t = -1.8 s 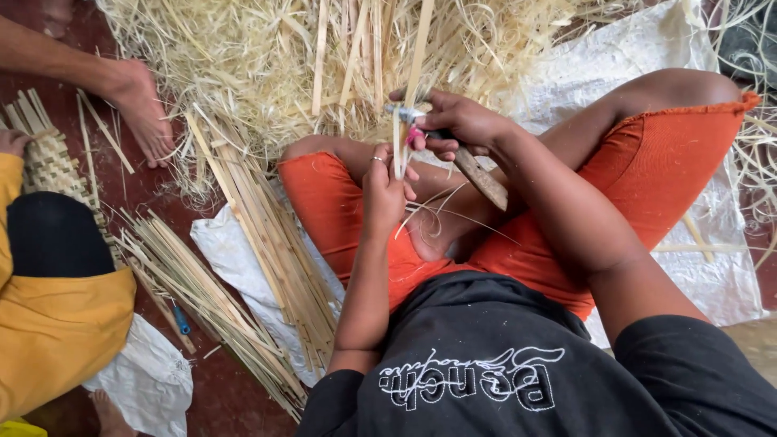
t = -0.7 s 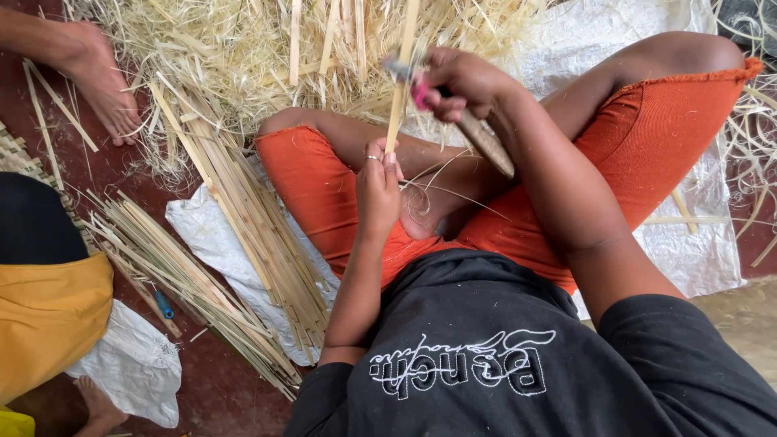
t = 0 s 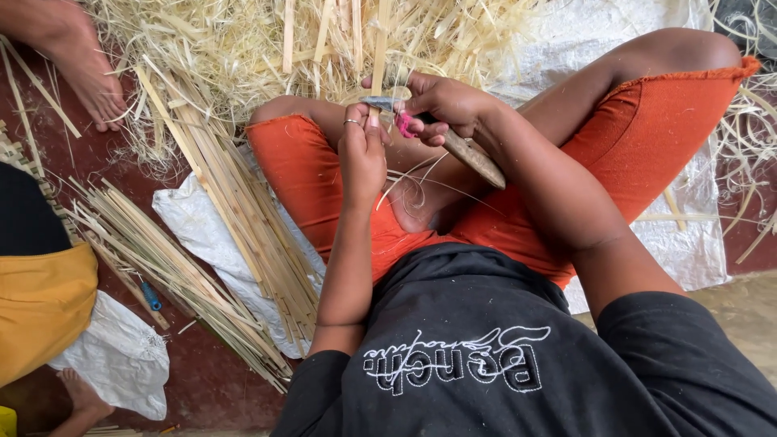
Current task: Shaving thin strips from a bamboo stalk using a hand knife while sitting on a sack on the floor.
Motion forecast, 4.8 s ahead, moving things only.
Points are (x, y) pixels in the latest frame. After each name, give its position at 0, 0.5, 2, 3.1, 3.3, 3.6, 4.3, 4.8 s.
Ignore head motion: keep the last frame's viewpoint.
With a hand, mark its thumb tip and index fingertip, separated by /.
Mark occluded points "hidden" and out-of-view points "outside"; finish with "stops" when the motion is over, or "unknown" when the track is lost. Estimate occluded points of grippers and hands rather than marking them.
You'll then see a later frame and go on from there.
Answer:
wooden-handled knife: (442, 134) (456, 96) (471, 88) (451, 120) (454, 111) (458, 106) (441, 128) (441, 131)
thin bamboo strip: (379, 67) (395, 77) (407, 94) (388, 87) (393, 83) (398, 84) (377, 135) (381, 137)
left hand: (371, 118)/(375, 122) (381, 146)/(388, 138) (391, 157)/(396, 153) (381, 139)/(384, 133) (385, 141)/(388, 134) (389, 142)/(391, 136) (377, 115)/(387, 119) (381, 134)/(390, 138)
right hand: (403, 116)/(386, 100) (424, 69)/(402, 42) (438, 55)/(443, 53) (411, 95)/(382, 58) (415, 89)/(386, 48) (421, 79)/(393, 40) (407, 105)/(395, 89) (410, 109)/(393, 92)

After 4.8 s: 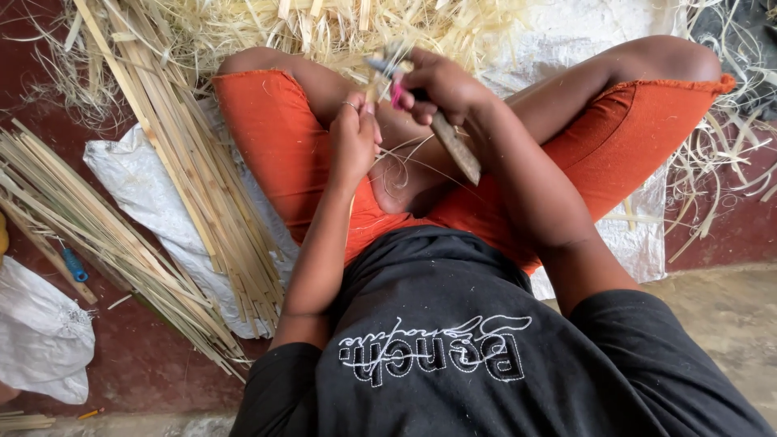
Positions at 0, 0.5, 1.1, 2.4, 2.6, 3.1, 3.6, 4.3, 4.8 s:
wooden-handled knife: (431, 113) (430, 121) (421, 121) (420, 118) (421, 114) (430, 100) (431, 110) (433, 123) (424, 130)
thin bamboo strip: (367, 112) (356, 127) (363, 114) (364, 114) (364, 112) (369, 101) (367, 121) (366, 162) (369, 111)
left hand: (368, 108)/(376, 114) (361, 87)/(366, 104) (369, 87)/(372, 102) (365, 99)/(371, 107) (365, 98)/(373, 104) (369, 96)/(374, 105) (372, 110)/(381, 115) (378, 115)/(382, 116) (367, 126)/(365, 132)
right hand: (402, 85)/(386, 64) (399, 93)/(376, 84) (389, 95)/(365, 69) (385, 91)/(360, 69) (386, 86)/(368, 72) (395, 71)/(373, 51) unknown

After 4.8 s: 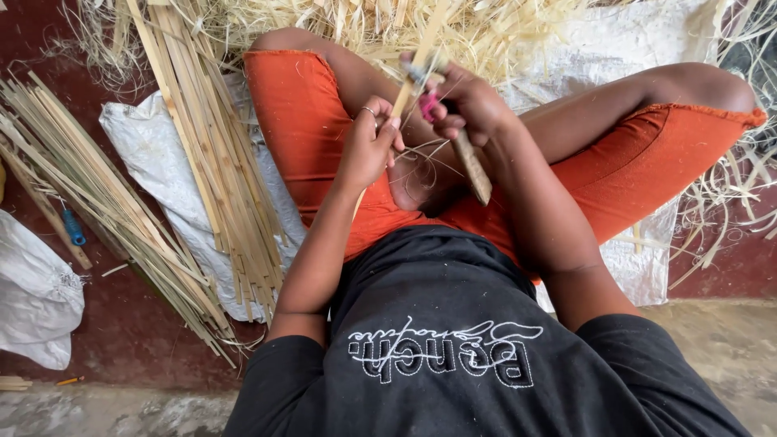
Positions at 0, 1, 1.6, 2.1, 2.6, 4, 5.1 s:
wooden-handled knife: (454, 129) (452, 136) (465, 122) (510, 88) (466, 126) (490, 108) (497, 102)
thin bamboo strip: (401, 103) (404, 81) (413, 79) (432, 91) (411, 86) (422, 97) (423, 98)
left hand: (396, 119)/(394, 125) (393, 115)/(392, 115) (393, 130)/(392, 126) (393, 162)/(391, 162) (398, 119)/(405, 125) (396, 153)/(402, 156) (395, 149)/(400, 145)
right hand: (433, 98)/(404, 59) (429, 116)/(397, 67) (439, 96)/(411, 51) (495, 51)/(502, 49) (440, 90)/(418, 47) (475, 56)/(482, 56) (483, 59)/(497, 41)

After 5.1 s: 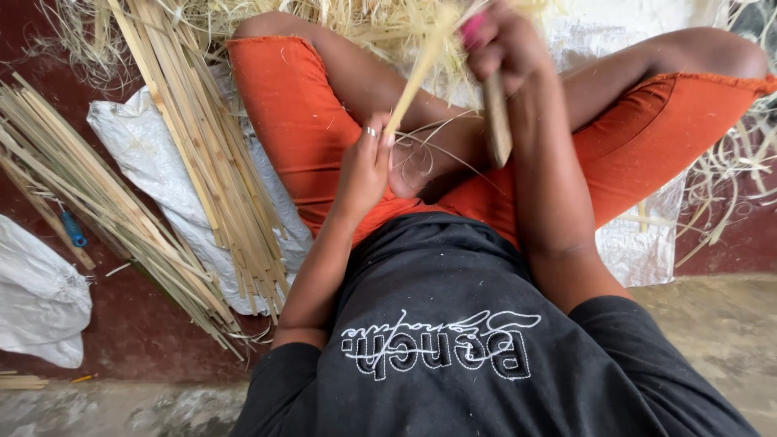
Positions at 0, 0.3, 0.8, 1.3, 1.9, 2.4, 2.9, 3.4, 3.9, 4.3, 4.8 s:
wooden-handled knife: (492, 80) (466, 85) (437, 130) (440, 126) (447, 113) (449, 113) (454, 107) (449, 114) (508, 49) (450, 114) (448, 113)
thin bamboo strip: (414, 80) (372, 118) (383, 112) (390, 112) (395, 87) (395, 89) (397, 93) (390, 105) (393, 126) (386, 113) (385, 119)
left hand: (387, 135)/(392, 130) (368, 138)/(373, 126) (385, 106)/(392, 98) (393, 88)/(402, 85) (397, 87)/(396, 97) (395, 89)/(397, 96) (398, 96)/(399, 102) (400, 77)/(407, 79) (398, 109)/(395, 122) (395, 81)/(395, 92) (395, 80)/(391, 92)
right hand: (475, 36)/(489, 15) (457, 43)/(454, 18) (408, 98)/(397, 85) (407, 97)/(388, 78) (415, 76)/(393, 49) (412, 82)/(389, 53) (418, 74)/(395, 50) (422, 80)/(411, 71) outside (422, 80)/(412, 69) (414, 78)/(400, 60)

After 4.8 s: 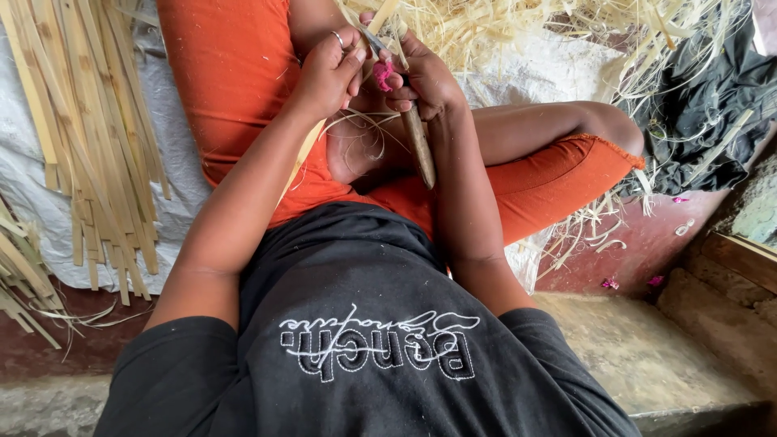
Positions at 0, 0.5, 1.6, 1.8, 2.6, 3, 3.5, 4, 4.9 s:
wooden-handled knife: (407, 106) (409, 99) (412, 112) (415, 106) (402, 115) (396, 119) (404, 116) (440, 79) (439, 85)
thin bamboo strip: (340, 90) (338, 88) (344, 89) (339, 102) (338, 96) (334, 103) (321, 123) stops
left hand: (362, 51)/(355, 62) (364, 48)/(363, 60) (365, 62)/(365, 66) (366, 60)/(370, 65) (358, 65)/(364, 79) (366, 56)/(366, 69) (364, 58)/(355, 71) (364, 73)/(367, 82) (358, 75)/(362, 84)
right hand: (382, 57)/(373, 32) (382, 54)/(366, 15) (388, 69)/(377, 23) (390, 64)/(379, 18) unknown

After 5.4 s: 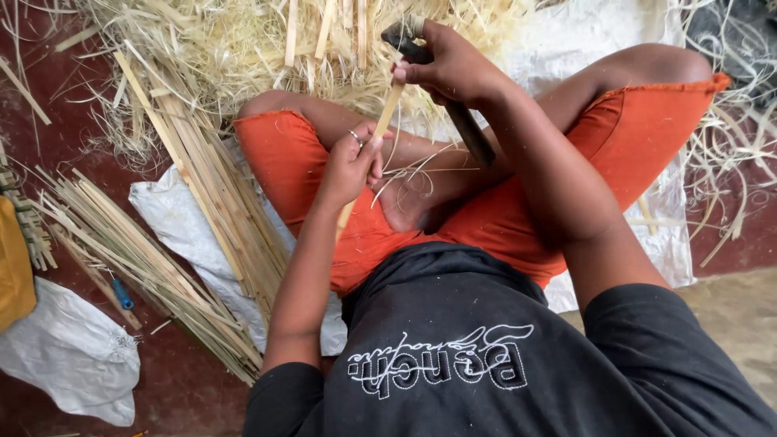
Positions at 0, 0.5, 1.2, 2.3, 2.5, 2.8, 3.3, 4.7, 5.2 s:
wooden-handled knife: (449, 97) (435, 109) (416, 129) (442, 135) (431, 159) (432, 160) (440, 152) (465, 99) (488, 75)
thin bamboo strip: (374, 143) (196, 138) outside (377, 66) (369, 58) (379, 60) (377, 71) (402, 101) (411, 116)
left hand: (380, 136)/(392, 139) (332, 97)/(313, 71) (367, 75)/(371, 69) (371, 147)/(387, 150) (365, 139)/(381, 144) (367, 136)/(373, 123) (371, 143)/(375, 133) (388, 200)/(392, 191) (385, 225)/(389, 220)
right hand: (391, 76)/(405, 60) (407, 60)/(389, 24) (384, 85)/(383, 49) (402, 101)/(384, 83) (386, 131)/(371, 124) (382, 132)/(374, 121) (386, 128)/(388, 121) (426, 49)/(399, 36) (460, 34)/(469, 46)

